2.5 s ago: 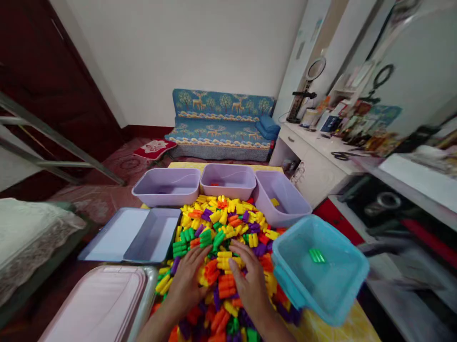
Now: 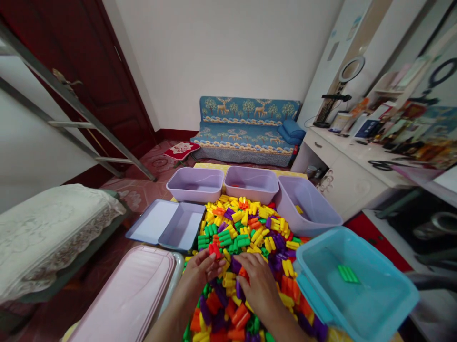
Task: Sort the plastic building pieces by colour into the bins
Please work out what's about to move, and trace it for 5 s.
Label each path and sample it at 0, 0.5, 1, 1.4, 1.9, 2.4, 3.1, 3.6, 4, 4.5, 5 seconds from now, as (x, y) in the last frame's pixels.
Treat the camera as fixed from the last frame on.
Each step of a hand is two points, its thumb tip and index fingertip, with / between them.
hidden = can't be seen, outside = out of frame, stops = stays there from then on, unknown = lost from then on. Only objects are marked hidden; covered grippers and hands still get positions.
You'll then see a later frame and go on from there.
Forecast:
red building piece: (215, 250) (227, 258) (229, 259) (231, 264) (231, 260) (228, 257) (179, 231) stops
orange building piece: (243, 273) (255, 262) (238, 258) (242, 269) (243, 271) (245, 269) (257, 262) (258, 253) hidden hidden hidden
left hand: (220, 254)/(217, 251) (231, 261)/(231, 259) (236, 264)/(238, 255) (240, 271)/(241, 261) (210, 246)/(233, 253) (208, 246)/(230, 247) (244, 283)/(242, 251) (239, 265)/(241, 254) (237, 262)/(239, 261) (227, 255)/(223, 239) (231, 257)/(235, 247)
right hand: (242, 276)/(231, 258) (258, 249)/(252, 248) (244, 275)/(237, 255) (240, 274)/(241, 258) (244, 275)/(242, 257) (244, 273)/(245, 259) (254, 264)/(258, 258) (261, 256)/(263, 248) (248, 231)/(242, 212) (240, 236)/(237, 238) (238, 265)/(233, 268)

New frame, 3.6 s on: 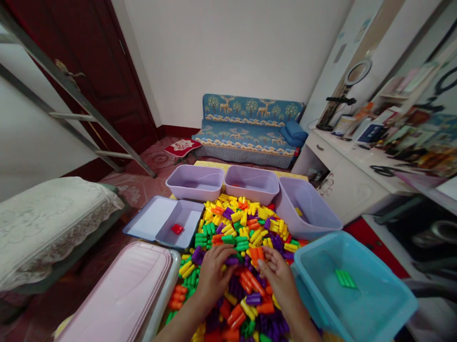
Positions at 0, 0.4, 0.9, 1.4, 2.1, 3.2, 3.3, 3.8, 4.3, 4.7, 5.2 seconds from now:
yellow building piece: hidden hidden hidden (228, 249) (233, 233) (233, 233) (233, 233) (242, 230) (312, 220) hidden hidden
green building piece: hidden hidden hidden hidden hidden hidden hidden (239, 255) (239, 255) (239, 257) (314, 250)
left hand: (236, 265)/(239, 254) (235, 262)/(236, 261) (224, 255)/(221, 238) (228, 257)/(232, 247) (232, 257)/(234, 252) (229, 256)/(232, 254) (229, 256)/(232, 254) (229, 256)/(232, 255) (230, 256)/(233, 256) (228, 257)/(229, 250) (228, 257)/(230, 251)
right hand: (259, 257)/(261, 249) (246, 231)/(241, 212) (238, 236)/(235, 238) (235, 265)/(230, 268) (240, 252)/(236, 251) (240, 249)/(235, 234) (236, 250)/(235, 233) (239, 229)/(243, 224) (288, 210)/(279, 212) (238, 266)/(234, 247) (322, 257)/(315, 254)

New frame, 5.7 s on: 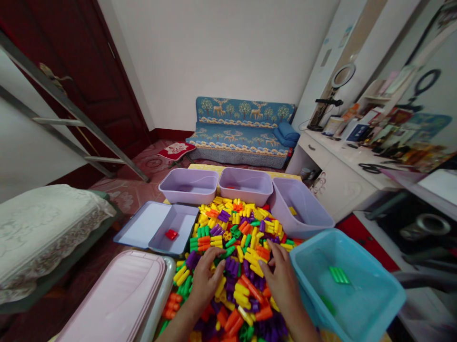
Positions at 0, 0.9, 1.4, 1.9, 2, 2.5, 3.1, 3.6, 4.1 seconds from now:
orange building piece: (263, 253) (231, 259) (233, 258) (238, 249) (243, 243) (240, 188) stops
left hand: (224, 260)/(226, 254) (225, 258)/(225, 258) (226, 260)/(227, 260) (228, 260)/(229, 263) (228, 262)/(229, 263) (226, 261)/(229, 262) (217, 244)/(221, 239) (220, 233)/(217, 220) (225, 240)/(224, 228)
right hand: (262, 259)/(266, 242) (232, 260)/(231, 254) (235, 261)/(232, 254) (246, 252)/(236, 244) (250, 243)/(242, 239) (248, 240)/(244, 238) (246, 249)/(240, 249) stops

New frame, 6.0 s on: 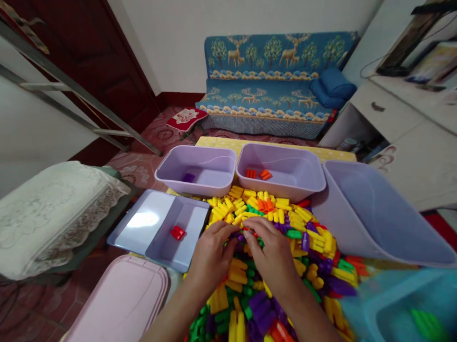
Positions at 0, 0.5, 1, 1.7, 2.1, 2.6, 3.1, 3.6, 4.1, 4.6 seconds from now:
purple building piece: (238, 237) (200, 203) (195, 185) hidden hidden hidden hidden hidden hidden hidden
yellow building piece: hidden hidden hidden hidden hidden hidden hidden (285, 236) (339, 228) (387, 238)
left hand: (235, 239)/(244, 231) (196, 203)/(196, 196) (199, 192)/(199, 178) (242, 261)/(249, 244) outside/(263, 301) (258, 278)/(270, 254) (258, 257)/(260, 233) (260, 261)/(260, 232) stops
right hand: (249, 231)/(239, 225) (216, 204)/(212, 199) (215, 209)/(211, 205) (265, 258)/(255, 244) outside/(281, 320) (275, 280)/(267, 253) (288, 260)/(282, 248) (287, 245)/(282, 224) (338, 236)/(327, 230) (284, 255)/(281, 239)

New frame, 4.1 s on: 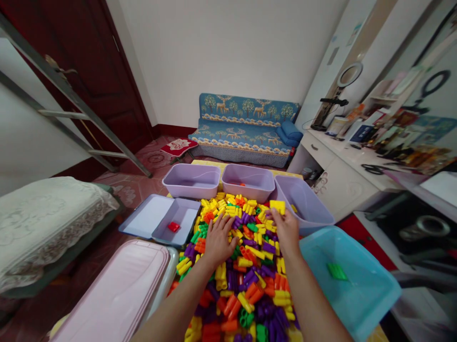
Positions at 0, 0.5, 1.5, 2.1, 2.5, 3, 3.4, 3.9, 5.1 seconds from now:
yellow building piece: (277, 207) (298, 210) hidden hidden hidden hidden hidden hidden hidden
green building piece: (252, 228) (251, 228) (295, 226) (330, 291) stops
yellow building piece: hidden hidden hidden hidden (258, 253) (254, 238) (255, 237) (245, 248) (309, 220)
left hand: (235, 238)/(236, 218) (235, 238)/(236, 219) (235, 239)/(236, 219) (236, 239)/(236, 219) (236, 239)/(236, 219) (236, 239)/(236, 219) (236, 239)/(236, 218) (236, 240)/(241, 227) (237, 239)/(237, 236)
right hand: (274, 208)/(272, 209) (251, 230)/(249, 221) (299, 231)/(293, 230) (251, 256)/(251, 242) (255, 258)/(252, 243) (261, 239)/(256, 240) (252, 243)/(256, 234) (239, 239)/(244, 252) (247, 240)/(245, 227)

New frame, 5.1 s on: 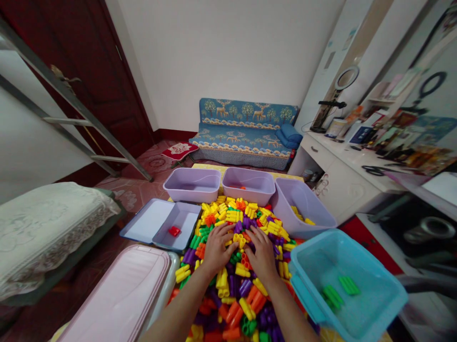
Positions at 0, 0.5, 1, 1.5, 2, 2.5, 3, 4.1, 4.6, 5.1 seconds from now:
yellow building piece: (239, 239) (239, 239) (305, 205) (291, 203) stops
purple building piece: hidden hidden (248, 223) (248, 223) (245, 230) (243, 239) (239, 241) (232, 235) (211, 195) hidden
left hand: (238, 243)/(238, 240) (238, 245)/(239, 238) (237, 245)/(238, 244) (239, 246)/(238, 246) (238, 246)/(239, 227) (239, 246)/(239, 233) (238, 243)/(238, 238) (232, 239)/(232, 233) (212, 192)/(212, 196) unknown
right hand: (248, 244)/(245, 230) (243, 241)/(240, 235) (298, 208)/(292, 209) (245, 226)/(252, 217) (248, 233)/(247, 233) (245, 243)/(242, 235) (242, 244)/(238, 239) (246, 241)/(243, 229) stops

